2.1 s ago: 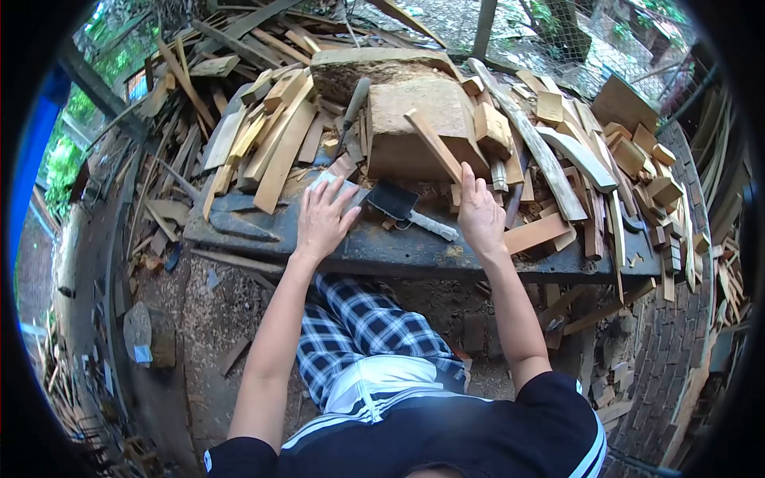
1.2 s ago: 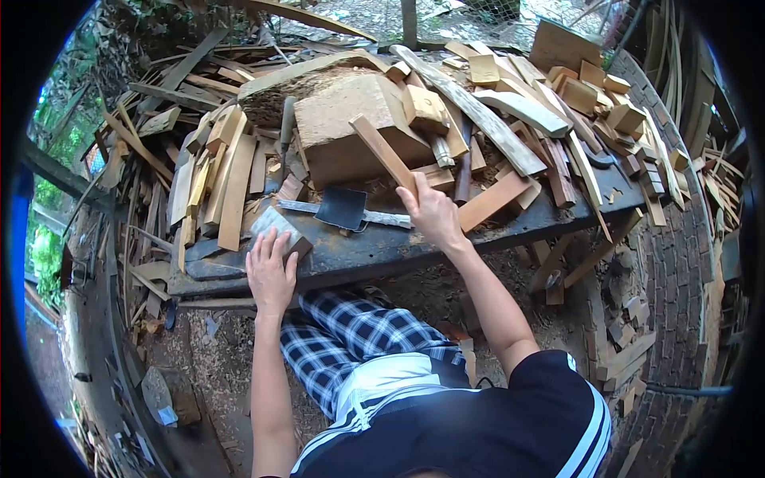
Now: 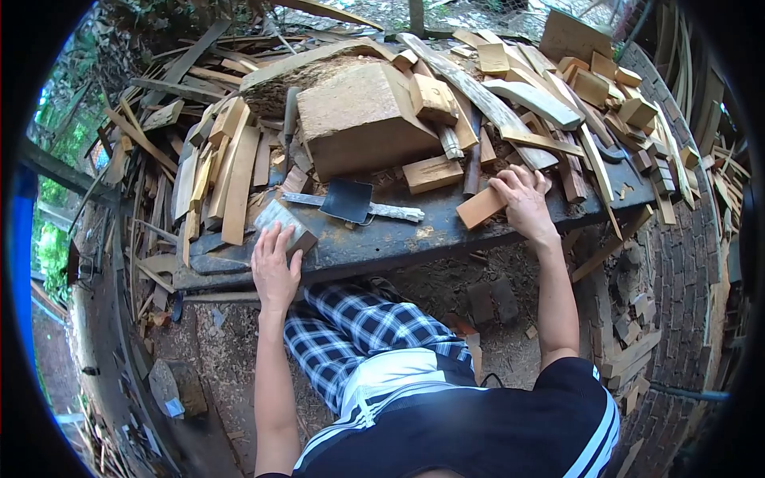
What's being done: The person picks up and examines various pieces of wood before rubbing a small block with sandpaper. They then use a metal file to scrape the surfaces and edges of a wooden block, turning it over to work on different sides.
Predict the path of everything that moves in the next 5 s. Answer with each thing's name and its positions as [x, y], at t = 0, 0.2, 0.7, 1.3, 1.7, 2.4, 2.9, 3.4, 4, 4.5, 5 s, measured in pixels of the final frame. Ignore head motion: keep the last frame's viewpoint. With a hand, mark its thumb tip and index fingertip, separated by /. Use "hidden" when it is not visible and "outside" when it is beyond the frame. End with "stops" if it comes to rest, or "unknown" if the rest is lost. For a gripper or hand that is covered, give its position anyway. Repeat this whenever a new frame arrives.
grey-white rectangular block: [283, 226] [283, 225] [267, 240] [267, 240] [267, 240] [267, 240] [267, 240] [267, 240] [264, 225] [284, 234] [284, 234]
reddish-brown wooden block: [490, 202] [459, 192] [353, 264] [344, 263] [347, 265] [326, 266] [401, 238] [267, 244] [257, 270] [252, 249] [274, 237]
left hand: [295, 254]/[288, 226] [298, 252]/[288, 226] [308, 240]/[310, 214] [318, 245]/[321, 234] [297, 262]/[311, 257] [287, 275]/[303, 271] [370, 253]/[373, 248] [267, 259]/[264, 257] [254, 294]/[256, 281] [254, 270]/[238, 253] [267, 268]/[261, 234]
right hand: [513, 200]/[494, 177] [470, 217]/[465, 183] [379, 234]/[351, 263] [369, 277]/[358, 242] [389, 224]/[357, 249] [356, 241]/[348, 238] [455, 203]/[442, 206] [337, 216]/[331, 209] [294, 259]/[283, 220] [316, 250]/[307, 221] [481, 188]/[475, 172]

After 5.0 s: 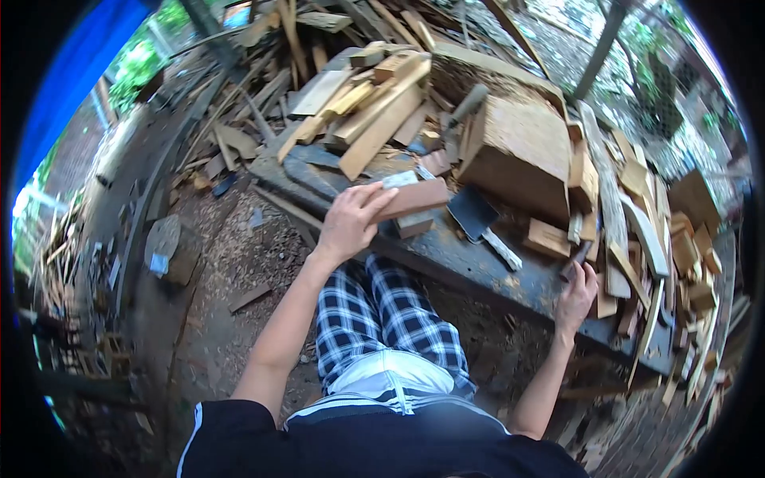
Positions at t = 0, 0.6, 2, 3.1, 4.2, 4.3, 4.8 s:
reddish-brown wooden block: [406, 201] [485, 243] [548, 255] [545, 256] [581, 299] [584, 300] [588, 281]
narrow yellow wooden stick: [349, 99] [349, 99] [316, 129] [320, 134] [320, 134] [320, 134] hidden
wide tan wooden plank: [380, 131] [380, 131] [380, 131] [398, 122] [362, 166] [357, 169] [319, 144]
left hand: [373, 219]/[395, 189] [464, 239]/[494, 226] [310, 152]/[303, 141] [382, 170]/[374, 129] [327, 178]/[378, 187] [324, 177]/[374, 186] [304, 173]/[317, 167]
right hand: [575, 278]/[578, 263] [487, 261]/[500, 220] [543, 272]/[568, 255] [543, 274]/[566, 257] [571, 313]/[591, 294] [576, 314]/[595, 297] [580, 292]/[597, 285]

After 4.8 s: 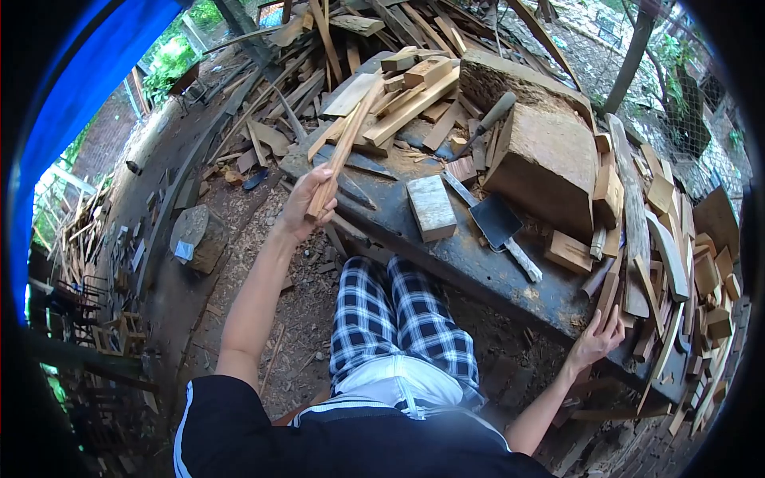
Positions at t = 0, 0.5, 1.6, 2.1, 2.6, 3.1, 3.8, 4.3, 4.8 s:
reddish-brown wooden block: [607, 299] [594, 301] stops
wide tan wooden plank: [345, 143] [357, 134] [351, 119] stops
long pale wooden batten: [412, 106] [412, 106] [412, 106] [424, 104] [427, 101] [386, 99] [367, 103] [373, 117] [373, 117]
left hand: [329, 171]/[343, 166] [349, 152]/[348, 161] [390, 136]/[373, 122] [406, 134]/[376, 105] [404, 141]/[394, 117] [319, 108]/[320, 126] [353, 134]/[342, 109] [435, 101]/[432, 98] [435, 106]/[419, 95]
right hand: [598, 310]/[616, 303] [597, 300]/[609, 292] [506, 274]/[506, 258] stops

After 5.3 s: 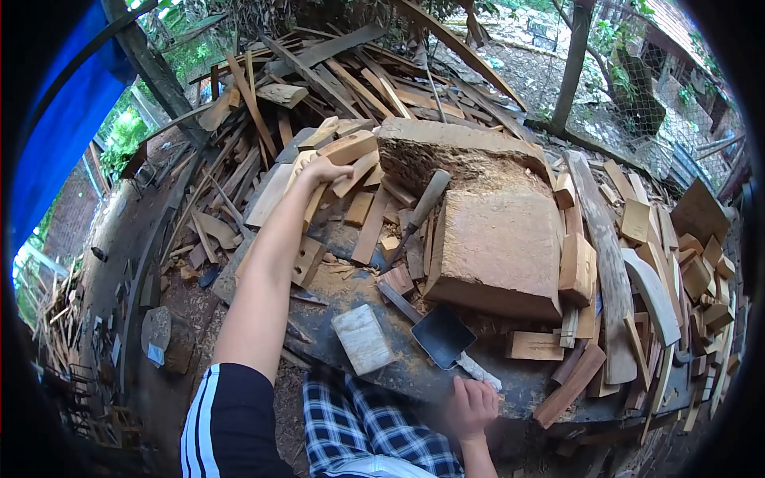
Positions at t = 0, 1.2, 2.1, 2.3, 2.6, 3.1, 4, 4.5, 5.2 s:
golden-yellow wooden block: [356, 172] [350, 350] [334, 381] [337, 370] [336, 361] [333, 357] [341, 346] [336, 355] [336, 359]
dark sandpaper sheet: [442, 336] [442, 336] [372, 332] [311, 379] [308, 362] [348, 331] [310, 372] [359, 304] [356, 318]
left hand: [352, 178]/[330, 169] [325, 352]/[360, 354] [331, 405]/[335, 375] [326, 401]/[329, 381] [333, 390]/[331, 369] [328, 377]/[315, 352] [336, 380]/[329, 365] [334, 379]/[325, 355] [333, 383]/[324, 359]
right hand: [459, 391]/[458, 378] [461, 392]/[462, 380] [378, 358]/[372, 336] [328, 402]/[304, 387] [334, 380]/[316, 366] [357, 352]/[352, 332] [333, 382]/[313, 372] [379, 332]/[368, 313] [372, 340]/[358, 325]

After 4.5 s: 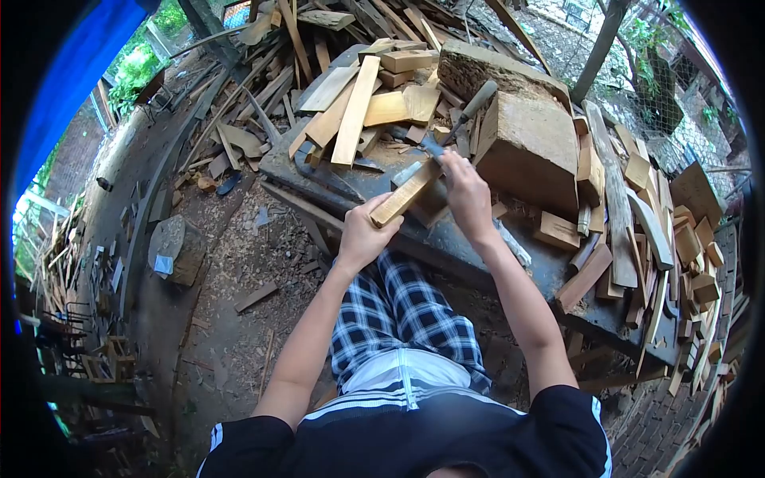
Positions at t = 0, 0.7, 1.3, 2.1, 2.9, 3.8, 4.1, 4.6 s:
golden-yellow wooden block: [408, 192] [408, 195] [408, 191] [413, 191] [405, 198] [412, 207] [416, 206] [419, 206]
dark sandpaper sheet: [434, 149] [429, 162] [391, 197] [384, 211] [437, 151] [431, 174] stops
left hand: [399, 220]/[392, 198] [398, 224]/[392, 201] [396, 226]/[390, 208] [393, 232]/[387, 213] [399, 224]/[391, 209] [227, 175]/[227, 141] [330, 131]/[334, 99] [493, 150]/[496, 115]
right hand: [449, 174]/[442, 155] [441, 180]/[433, 164] [421, 205]/[411, 187] [412, 223]/[399, 210] [449, 172]/[447, 159] [437, 197]/[432, 173] stops

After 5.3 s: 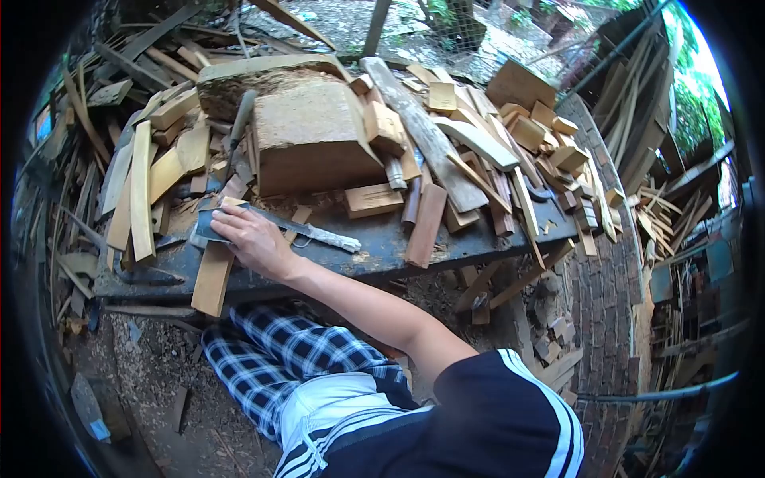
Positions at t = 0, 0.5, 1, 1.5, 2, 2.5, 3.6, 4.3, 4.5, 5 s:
golden-yellow wooden block: [218, 264] [217, 262] [218, 262] [218, 263] [217, 262] [218, 263] [222, 243] [209, 238] [204, 245] [208, 237]
dark sandpaper sheet: [213, 225] [212, 227] [212, 226] [214, 226] [212, 224] [212, 225] [190, 270] [185, 243] [195, 196] [186, 230]
left hand: [205, 229]/[189, 187] [126, 178]/[109, 142] unknown
right hand: [228, 243]/[215, 223] [233, 244]/[215, 222] [231, 243]/[215, 222] [230, 243]/[214, 222] [228, 243]/[215, 223] [231, 244]/[215, 222] [220, 279]/[199, 264] [206, 251]/[191, 235] [211, 211]/[200, 198] [204, 244]/[192, 229]

